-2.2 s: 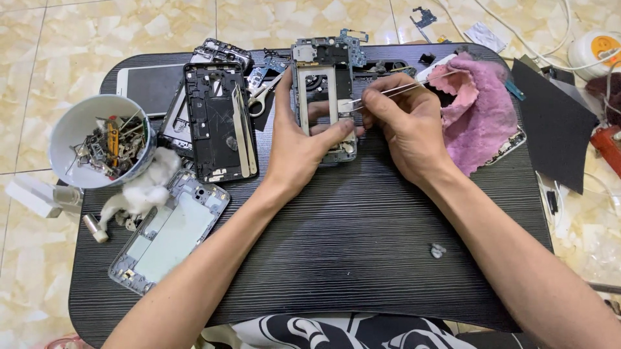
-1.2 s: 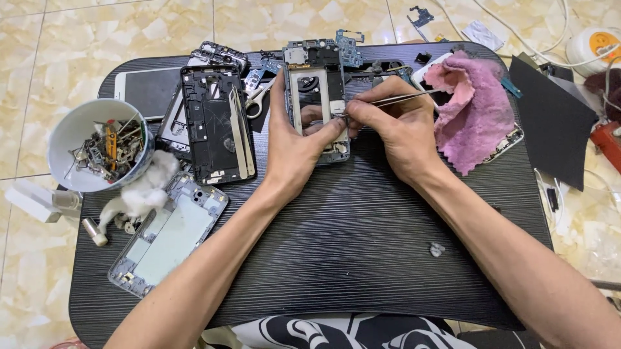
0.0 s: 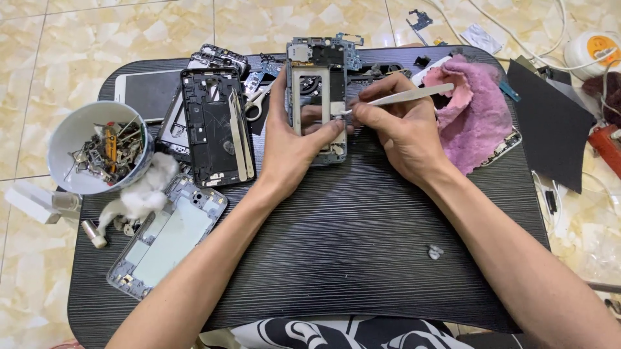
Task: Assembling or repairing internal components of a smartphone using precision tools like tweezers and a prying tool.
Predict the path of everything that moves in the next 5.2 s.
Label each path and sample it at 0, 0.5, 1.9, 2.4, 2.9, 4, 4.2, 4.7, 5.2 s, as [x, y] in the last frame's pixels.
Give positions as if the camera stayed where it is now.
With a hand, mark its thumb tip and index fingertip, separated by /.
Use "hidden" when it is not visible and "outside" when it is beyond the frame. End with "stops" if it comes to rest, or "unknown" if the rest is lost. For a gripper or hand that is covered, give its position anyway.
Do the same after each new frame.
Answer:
open smartphone midframe: [317, 101] [316, 119] stops
slim metal tweezers: [400, 97] [388, 105] [354, 154] [359, 149] [357, 150] [359, 148] [359, 148] [362, 147] [363, 142]
left hand: [335, 129]/[286, 64] [307, 101]/[307, 78] [304, 99]/[299, 98] [302, 98]/[297, 99] stops
right hand: [360, 114]/[369, 95] [345, 124]/[352, 105] [325, 146]/[333, 150] [331, 143]/[336, 148] stops

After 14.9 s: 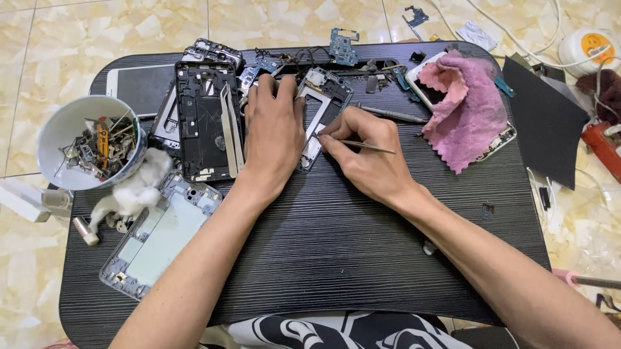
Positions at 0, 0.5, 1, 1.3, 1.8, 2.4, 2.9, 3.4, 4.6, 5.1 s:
right hand: [324, 138]/[331, 145] [325, 137]/[332, 143] [326, 137]/[335, 144] [325, 135]/[334, 143] [331, 129]/[331, 128] [329, 137]/[328, 134] stops

